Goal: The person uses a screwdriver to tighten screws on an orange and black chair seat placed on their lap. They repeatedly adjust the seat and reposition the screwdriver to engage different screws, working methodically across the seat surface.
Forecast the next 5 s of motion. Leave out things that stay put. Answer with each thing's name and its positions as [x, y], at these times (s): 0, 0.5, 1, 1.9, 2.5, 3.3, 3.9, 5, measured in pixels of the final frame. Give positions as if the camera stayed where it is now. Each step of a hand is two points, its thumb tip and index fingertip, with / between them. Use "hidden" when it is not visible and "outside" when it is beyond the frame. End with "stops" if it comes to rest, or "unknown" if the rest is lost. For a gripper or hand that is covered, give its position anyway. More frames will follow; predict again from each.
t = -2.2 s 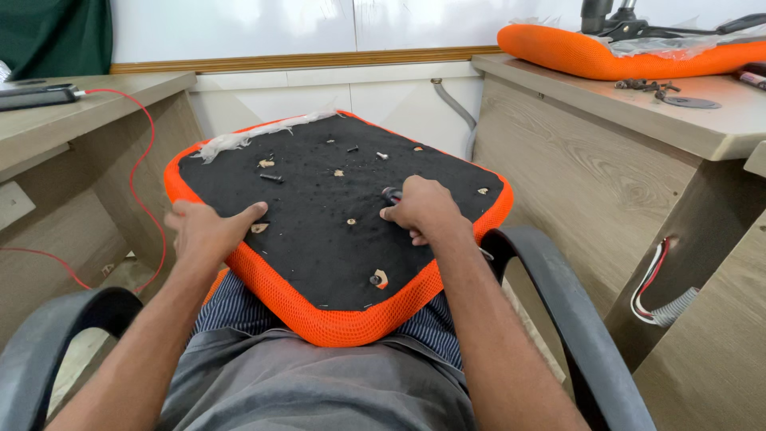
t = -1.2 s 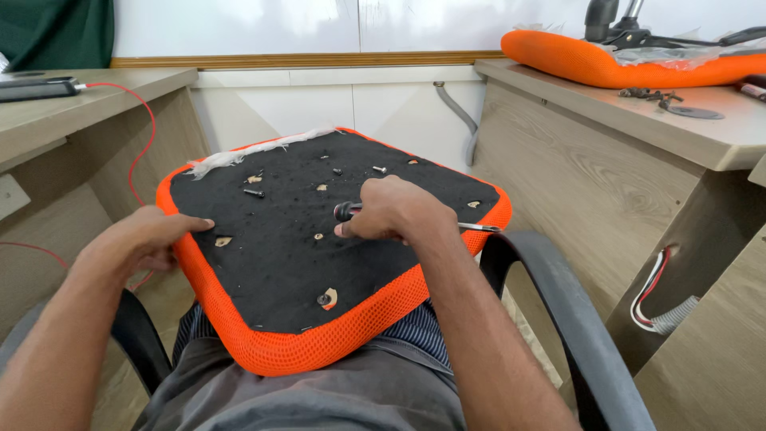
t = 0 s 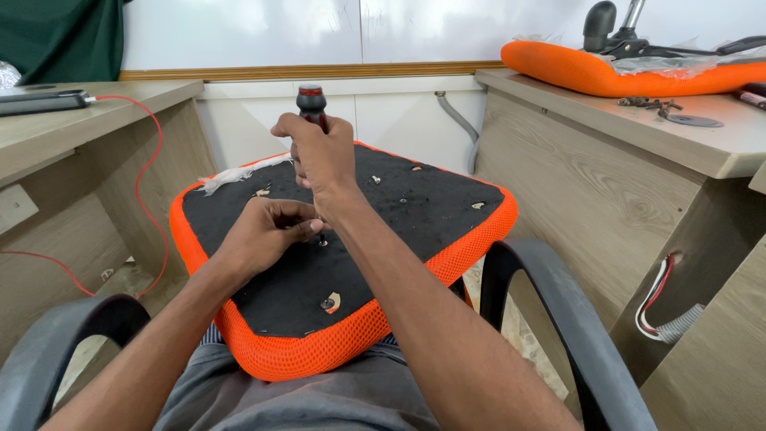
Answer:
red and black screwdriver: [315, 146] [302, 144] [296, 146] [316, 160] [307, 161] [304, 162] [308, 160] [313, 160]
right hand: [279, 126]/[297, 140] [263, 108]/[288, 156] [264, 132]/[286, 165] [311, 174]/[307, 170] [303, 190]/[310, 170] [299, 198]/[311, 175] [305, 193]/[309, 180] [307, 193]/[314, 182]

